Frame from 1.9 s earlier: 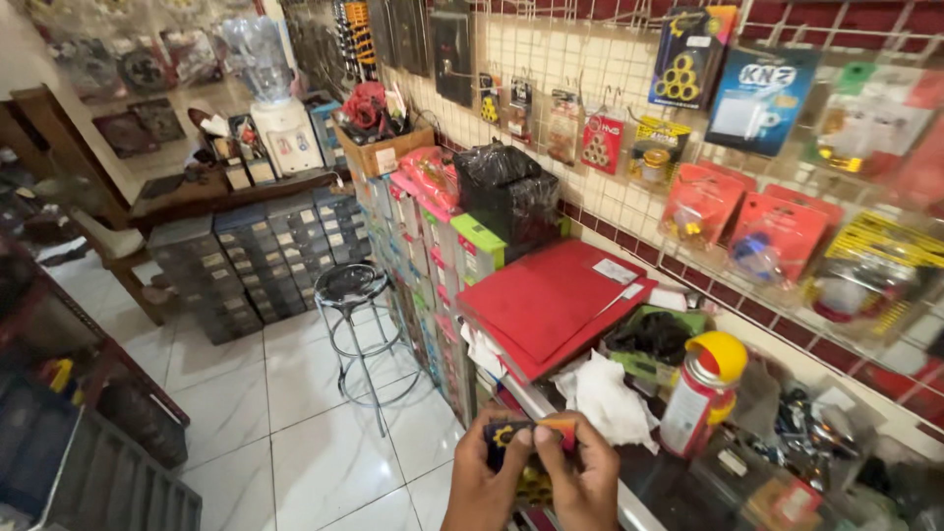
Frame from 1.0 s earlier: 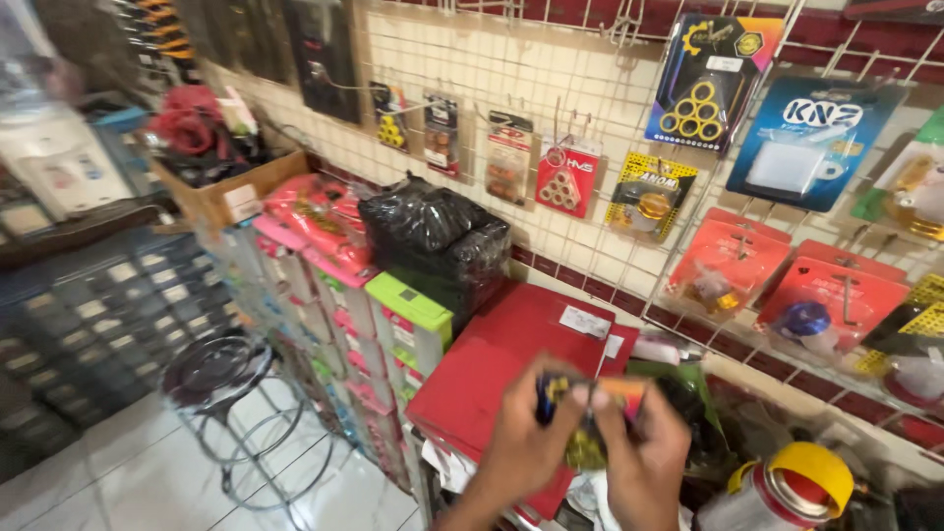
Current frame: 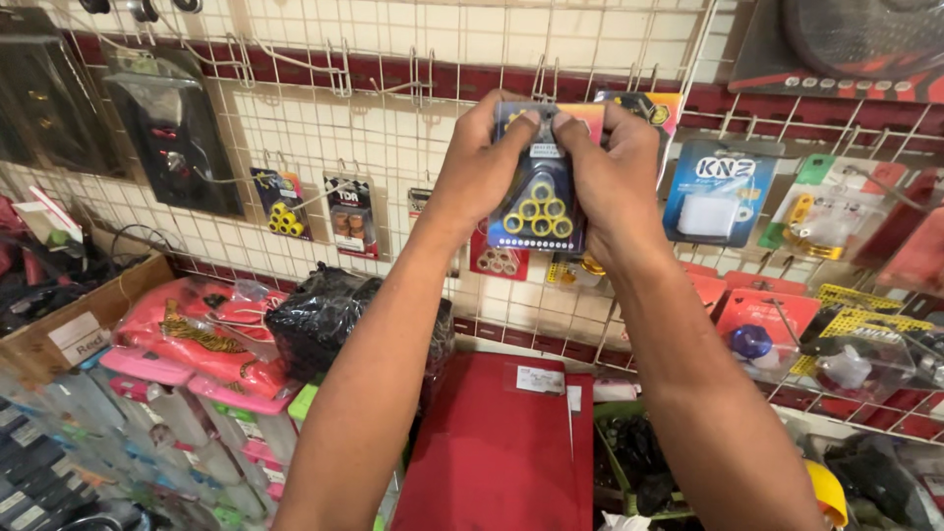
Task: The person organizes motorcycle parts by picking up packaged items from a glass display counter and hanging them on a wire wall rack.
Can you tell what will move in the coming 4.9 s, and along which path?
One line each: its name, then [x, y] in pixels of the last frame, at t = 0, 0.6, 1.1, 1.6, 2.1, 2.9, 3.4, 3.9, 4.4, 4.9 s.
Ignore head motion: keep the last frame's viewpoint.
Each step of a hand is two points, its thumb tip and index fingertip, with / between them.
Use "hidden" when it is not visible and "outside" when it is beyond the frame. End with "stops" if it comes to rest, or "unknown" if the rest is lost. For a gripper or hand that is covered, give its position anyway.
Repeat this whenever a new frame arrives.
dark blue blister pack of yellow rollers: [543, 183] [552, 183] [554, 190] [552, 164] [536, 149] [551, 152] [552, 145] [533, 152] [533, 152] hidden
left hand: [535, 118]/[539, 120] [547, 121]/[556, 116] [549, 123]/[552, 125] [547, 110]/[548, 101] [532, 98]/[523, 91] [535, 105]/[512, 93] [525, 133]/[507, 93] [487, 231]/[468, 175] outside/[457, 522] outside
right hand: [561, 119]/[554, 122] [576, 118]/[567, 116] [574, 120]/[568, 121] [572, 114]/[573, 107] [563, 124]/[560, 94] [551, 186]/[549, 127] [546, 190]/[547, 133] [511, 251]/[519, 208] outside/[496, 495] outside

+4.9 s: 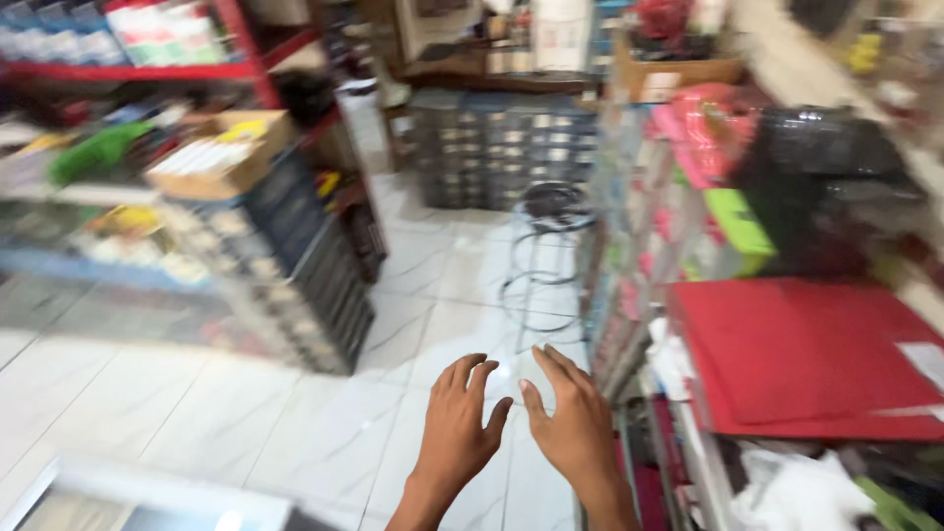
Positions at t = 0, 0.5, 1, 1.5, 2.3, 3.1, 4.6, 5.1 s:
left hand: [507, 402]/[494, 363] outside unknown
right hand: [527, 383]/[540, 347] outside outside unknown

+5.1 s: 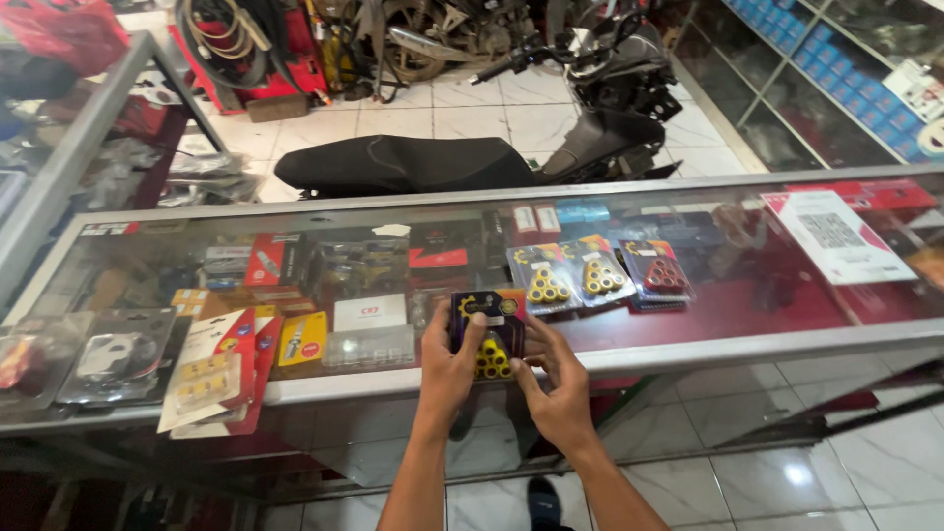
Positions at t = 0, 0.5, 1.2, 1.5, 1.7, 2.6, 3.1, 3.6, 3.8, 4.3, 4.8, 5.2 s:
dark blue blister pack of yellow rollers: [490, 336] [623, 396] outside outside outside outside outside outside outside outside hidden hidden
left hand: [483, 315]/[480, 306] [624, 360]/[623, 362] outside outside outside outside outside outside outside outside unknown
right hand: [513, 360]/[528, 313] [653, 395]/[669, 360] outside outside outside outside outside outside outside outside unknown

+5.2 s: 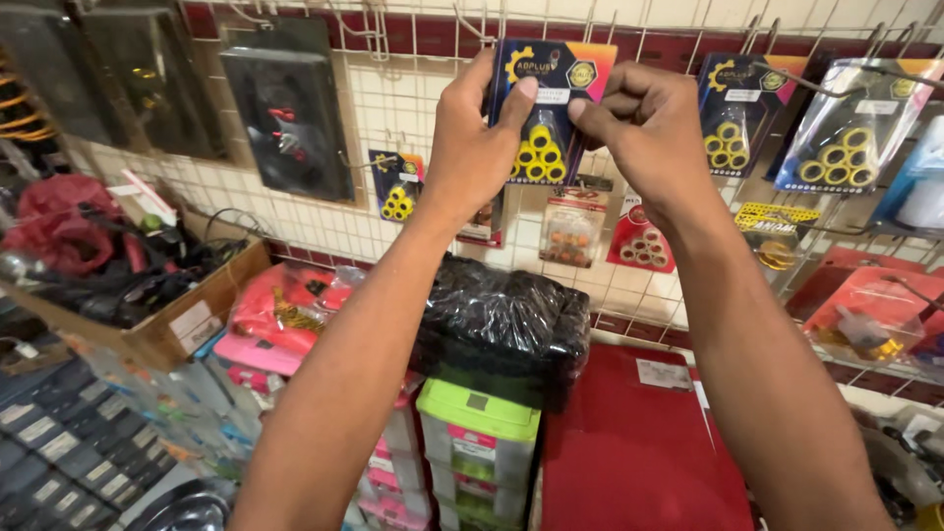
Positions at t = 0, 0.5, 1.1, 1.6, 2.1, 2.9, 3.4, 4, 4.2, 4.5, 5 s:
dark blue blister pack of yellow rollers: [547, 115] [556, 117] [563, 108] [570, 105] [580, 97] [583, 99] [580, 97] [589, 131] [589, 131] hidden hidden
left hand: [534, 84]/[533, 63] [554, 83]/[565, 55] [558, 60]/[578, 60] [566, 54]/[580, 55] [573, 59]/[564, 61] [572, 72]/[554, 30] [564, 115]/[540, 48] [480, 210]/[467, 158] [393, 317]/[362, 265] outside outside
right hand: [572, 107]/[575, 106] [595, 72]/[594, 76] [598, 37]/[600, 46] [602, 39]/[602, 44] [608, 52]/[616, 40] [613, 66]/[619, 47] [612, 91]/[606, 55] [552, 161]/[547, 131] [421, 290]/[408, 251] outside/[266, 512] outside

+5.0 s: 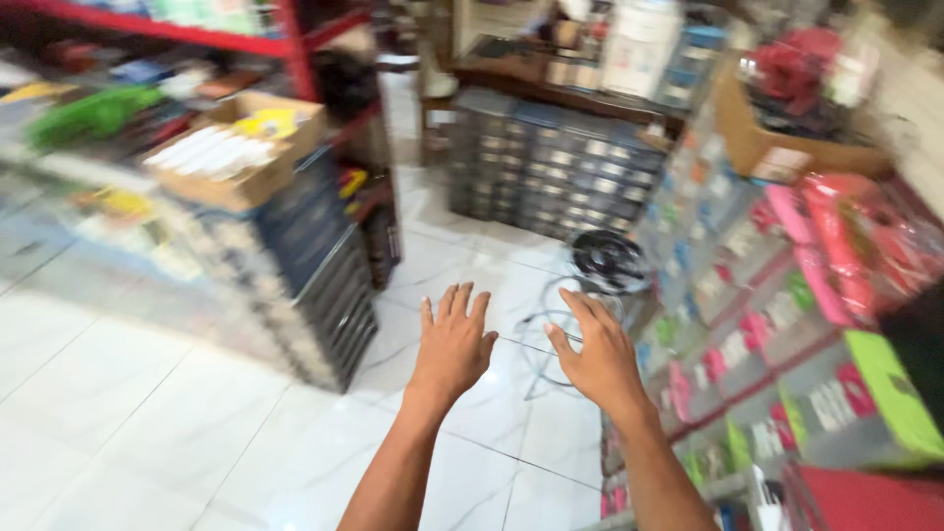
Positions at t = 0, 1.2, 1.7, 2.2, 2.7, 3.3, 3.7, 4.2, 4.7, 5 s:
left hand: [492, 337]/[485, 295] outside unknown
right hand: [551, 327]/[565, 290] outside unknown

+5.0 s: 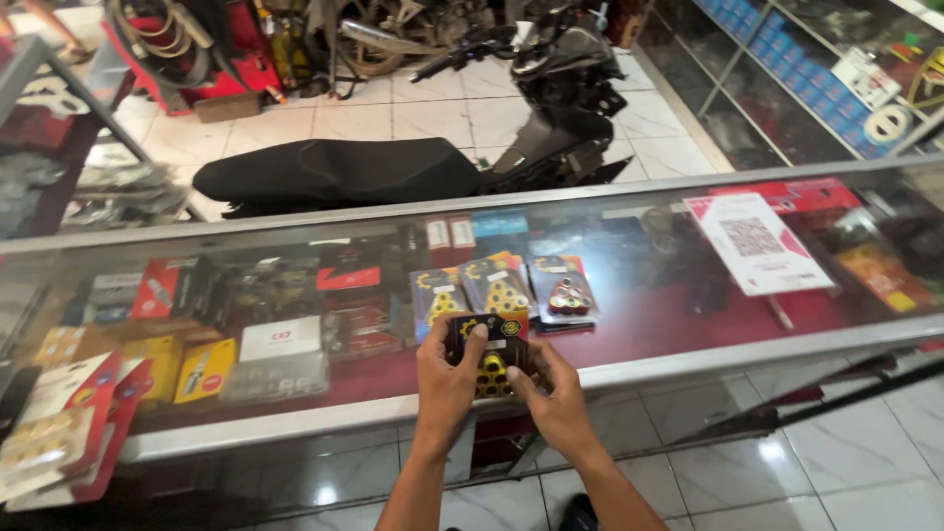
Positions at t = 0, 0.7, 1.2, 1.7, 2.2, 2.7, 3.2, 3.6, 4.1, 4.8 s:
dark blue blister pack of yellow rollers: [490, 355] [827, 423] outside outside outside outside outside outside outside outside
left hand: [482, 326]/[482, 324] [822, 387]/[815, 382] outside outside outside outside outside outside outside outside
right hand: [510, 369]/[509, 349] [834, 409]/[819, 404] outside outside outside outside outside outside outside outside

